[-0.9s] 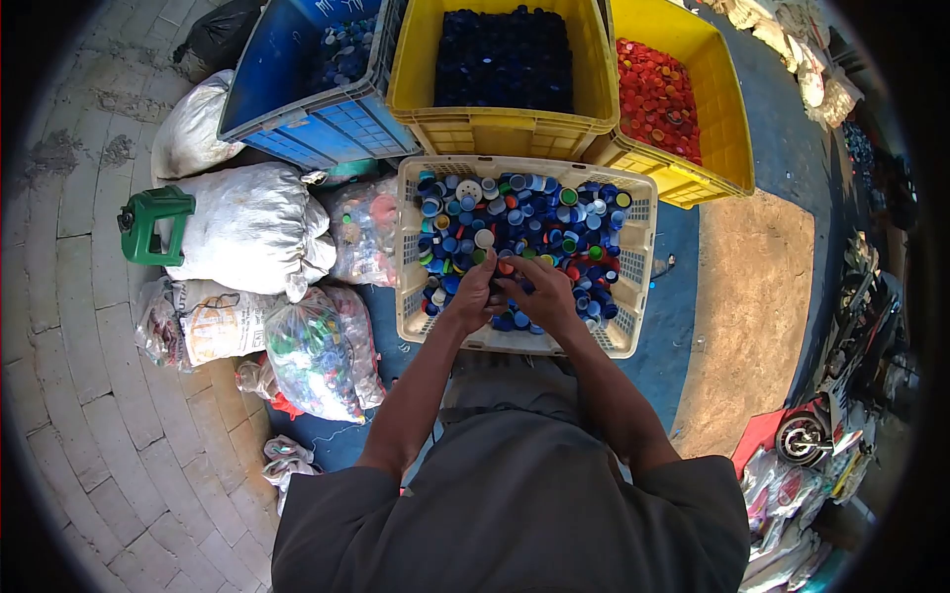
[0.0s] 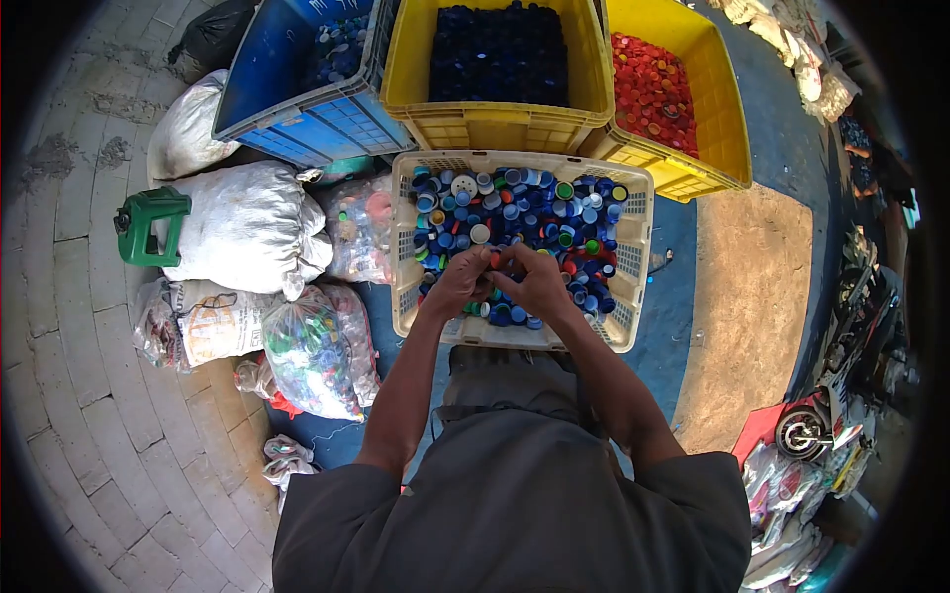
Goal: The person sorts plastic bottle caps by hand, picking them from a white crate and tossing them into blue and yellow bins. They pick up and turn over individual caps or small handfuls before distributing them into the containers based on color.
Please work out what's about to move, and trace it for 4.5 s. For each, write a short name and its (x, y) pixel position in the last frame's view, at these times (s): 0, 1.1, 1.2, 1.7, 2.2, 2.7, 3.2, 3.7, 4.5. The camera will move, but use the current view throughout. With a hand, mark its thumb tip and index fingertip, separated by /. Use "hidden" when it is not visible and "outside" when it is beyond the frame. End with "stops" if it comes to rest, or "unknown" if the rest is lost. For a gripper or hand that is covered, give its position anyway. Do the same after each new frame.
left hand: (483, 247)/(497, 264) (484, 256)/(506, 264) (480, 255)/(505, 263) (466, 250)/(491, 276) (471, 261)/(489, 281) (476, 257)/(485, 271) (478, 190)/(493, 195) (429, 164)/(455, 167) (442, 283)/(447, 283)
right hand: (492, 275)/(497, 251) (499, 280)/(503, 268) (499, 282)/(503, 267) (490, 286)/(490, 274) (479, 291)/(484, 266) (504, 267)/(507, 268) (565, 203)/(540, 204) (594, 204)/(588, 191) (501, 279)/(503, 267)

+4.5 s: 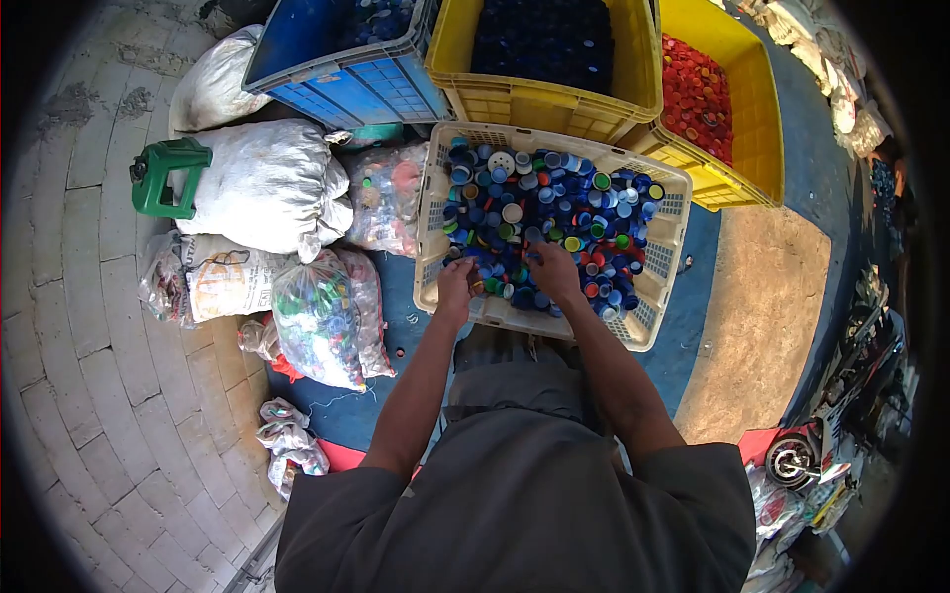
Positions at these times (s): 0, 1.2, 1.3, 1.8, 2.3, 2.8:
handful of dark blue caps: (473, 276) hidden hidden (466, 244) (465, 264) (477, 270)
handful of dark blue caps: (533, 255) (556, 272) (555, 272) (543, 254) (533, 210) (561, 213)
left hand: (469, 259)/(474, 260) (497, 242)/(488, 234) (497, 238)/(490, 232) (463, 227)/(468, 233) (453, 241)/(466, 240) (475, 242)/(481, 248)
right hand: (531, 262)/(534, 250) (547, 272)/(552, 270) (547, 273)/(552, 271) (545, 241)/(542, 242) (532, 217)/(532, 198) (545, 216)/(557, 209)

